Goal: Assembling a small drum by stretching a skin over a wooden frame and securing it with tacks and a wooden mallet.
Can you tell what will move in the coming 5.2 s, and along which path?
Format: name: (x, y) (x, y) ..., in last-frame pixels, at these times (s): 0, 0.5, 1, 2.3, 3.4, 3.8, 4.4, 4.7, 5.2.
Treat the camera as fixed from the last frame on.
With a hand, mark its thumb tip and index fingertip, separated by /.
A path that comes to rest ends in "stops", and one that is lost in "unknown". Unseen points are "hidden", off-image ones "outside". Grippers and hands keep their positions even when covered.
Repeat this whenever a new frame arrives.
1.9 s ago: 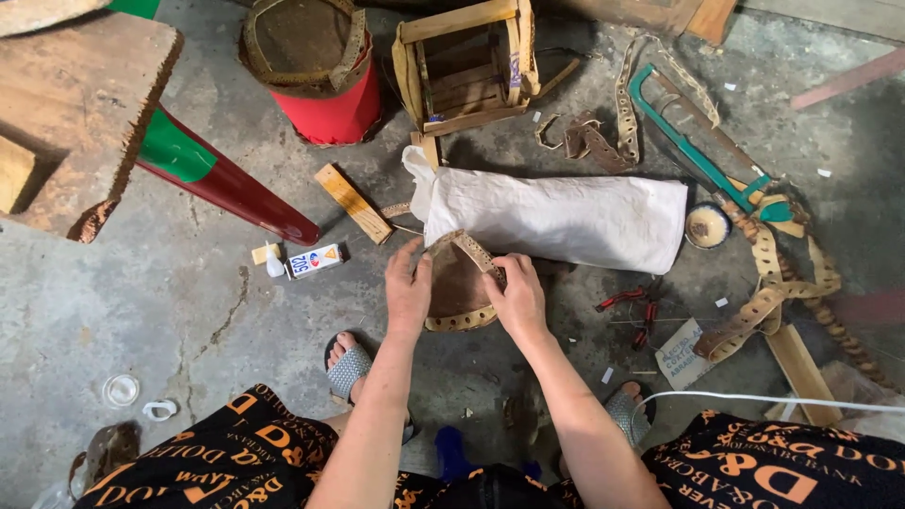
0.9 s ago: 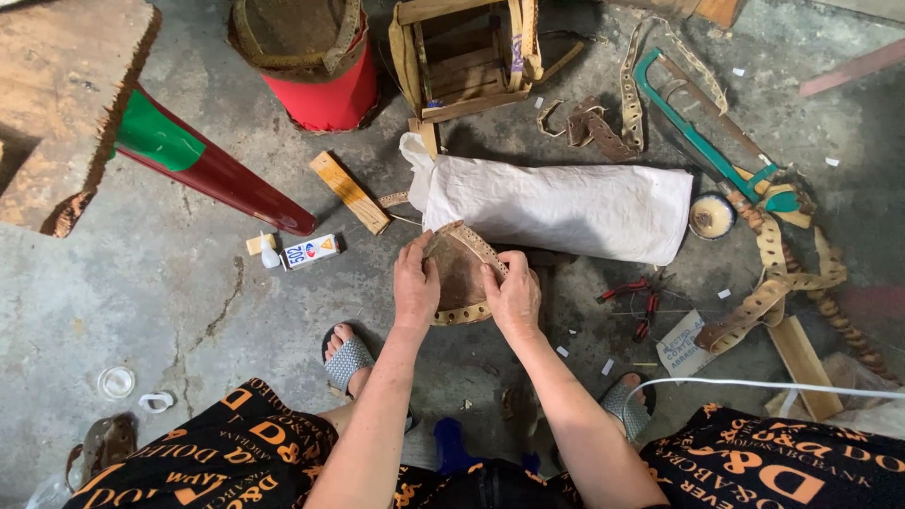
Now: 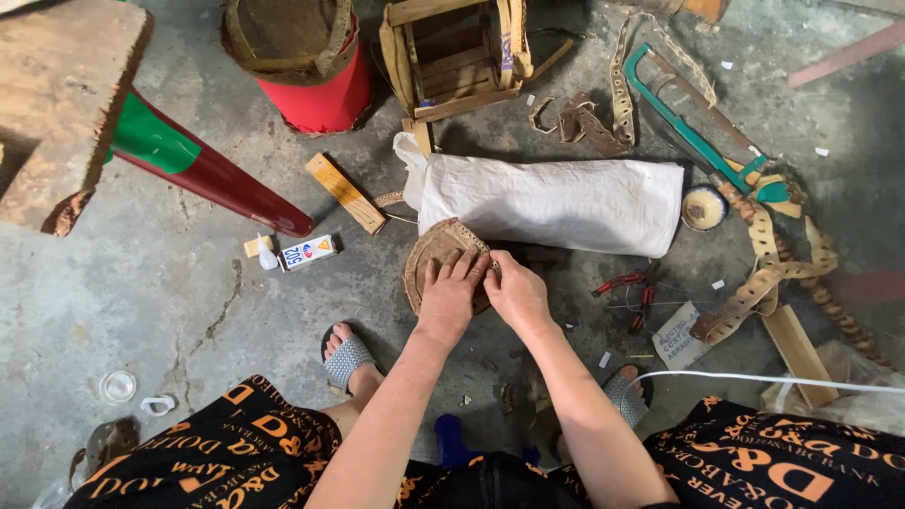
left hand: (466, 290)/(485, 258) (468, 297)/(488, 261) (468, 294)/(481, 256) (466, 296)/(487, 259) (468, 302)/(490, 269) (477, 298)/(490, 269) (488, 296)/(493, 264) (479, 295)/(492, 261) (475, 295)/(494, 262)
right hand: (487, 273)/(492, 258) (495, 255)/(490, 247) (494, 258)/(490, 251) (492, 260)/(490, 256) (482, 250)/(483, 247) (482, 247)/(484, 246) (482, 245)/(485, 247) (497, 233)/(501, 229) (522, 314)/(548, 285)

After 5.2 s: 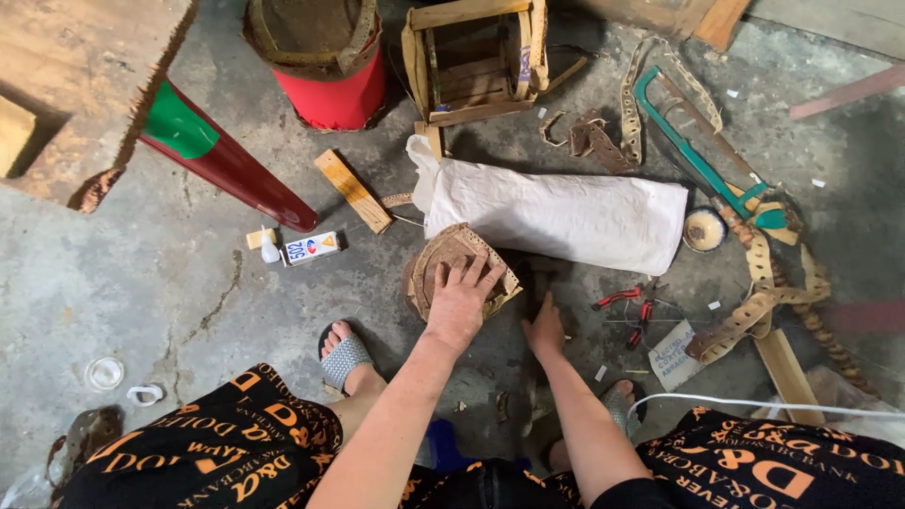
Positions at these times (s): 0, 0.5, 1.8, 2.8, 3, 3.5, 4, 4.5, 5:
long-handled wooden mallet: (543, 318) (563, 340) (551, 326) (556, 326) (553, 342) (537, 349) (534, 370) stops
left hand: (480, 300)/(502, 269) (479, 298)/(502, 268) (482, 294)/(502, 267) (477, 293)/(499, 268) (461, 282)/(482, 255) (402, 254)/(407, 248) (404, 266)/(411, 273) (394, 288)/(399, 294) (409, 285)/(412, 291)
right hand: (523, 323)/(550, 296) (537, 291)/(556, 285) (519, 303)/(540, 262) (524, 300)/(551, 266) (533, 305)/(556, 280) (518, 322)/(536, 294) (534, 255)/(517, 252) (529, 250)/(501, 251) (524, 236)/(488, 238)

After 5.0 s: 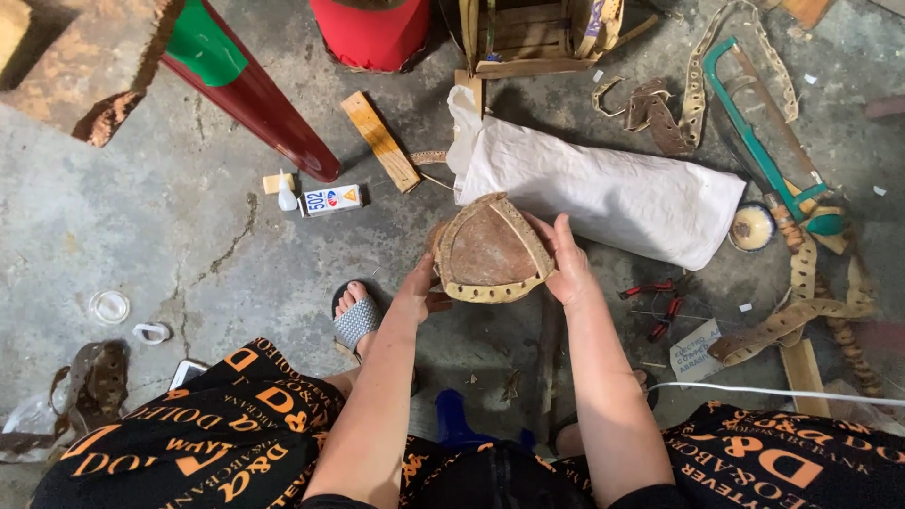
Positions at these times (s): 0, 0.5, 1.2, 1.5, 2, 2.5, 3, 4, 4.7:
small wooden slat drum with hide ends: (489, 250) (484, 254) (476, 269) (486, 244) (508, 255) (493, 266) (465, 250) (477, 264) (483, 278)
left hand: (430, 251)/(430, 257) (422, 244)/(462, 262) (413, 248)/(439, 252) (420, 228)/(437, 217) (456, 251)/(442, 194) (421, 227)/(426, 196) (392, 224)/(421, 213) (405, 212)/(443, 209) (473, 223)/(470, 217)
right hand: (567, 215)/(524, 211) (544, 220)/(510, 217) (538, 236)/(511, 229) (583, 239)/(569, 205) (583, 245)/(580, 210) (556, 252)/(560, 217) (520, 281)/(528, 229) (512, 275)/(518, 237) (514, 267)/(512, 230)

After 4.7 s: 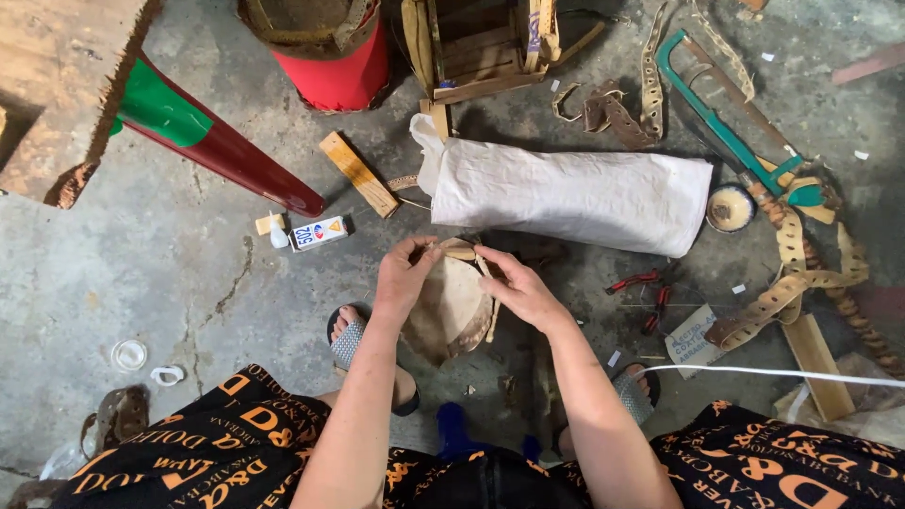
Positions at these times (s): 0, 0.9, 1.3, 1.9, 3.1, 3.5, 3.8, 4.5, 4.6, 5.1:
small wooden slat drum with hide ends: (450, 297) (454, 289) (454, 288) (463, 276) stops
left hand: (438, 246)/(437, 241) (434, 231)/(431, 224) (432, 234)/(428, 223) (402, 252)/(416, 238) (404, 247)/(423, 241) (406, 254)/(422, 249) (410, 252)/(426, 252) (405, 252)/(420, 250) (408, 250)/(421, 248) (447, 241)/(434, 212)
right hand: (482, 282)/(476, 248) (486, 284)/(496, 267) (485, 272)/(493, 271) (496, 251)/(502, 227) (473, 305)/(496, 226) (477, 308)/(495, 228) (478, 320)/(496, 230) (485, 319)/(493, 229) (486, 318)/(496, 230) (484, 318)/(500, 229)

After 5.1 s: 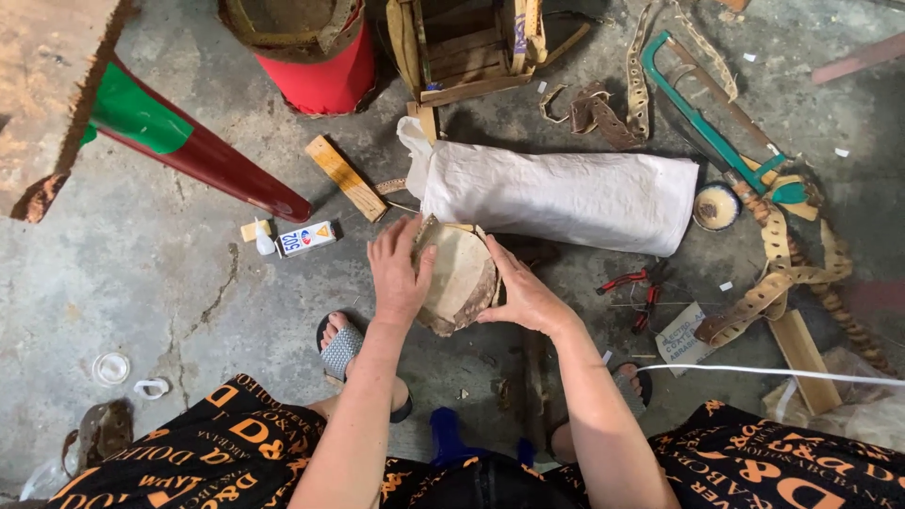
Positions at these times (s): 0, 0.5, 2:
left hand: (435, 247)/(422, 218) (466, 252)/(465, 230) (377, 276)/(389, 269)
right hand: (474, 324)/(488, 234) (468, 305)/(478, 238) (480, 275)/(480, 240)

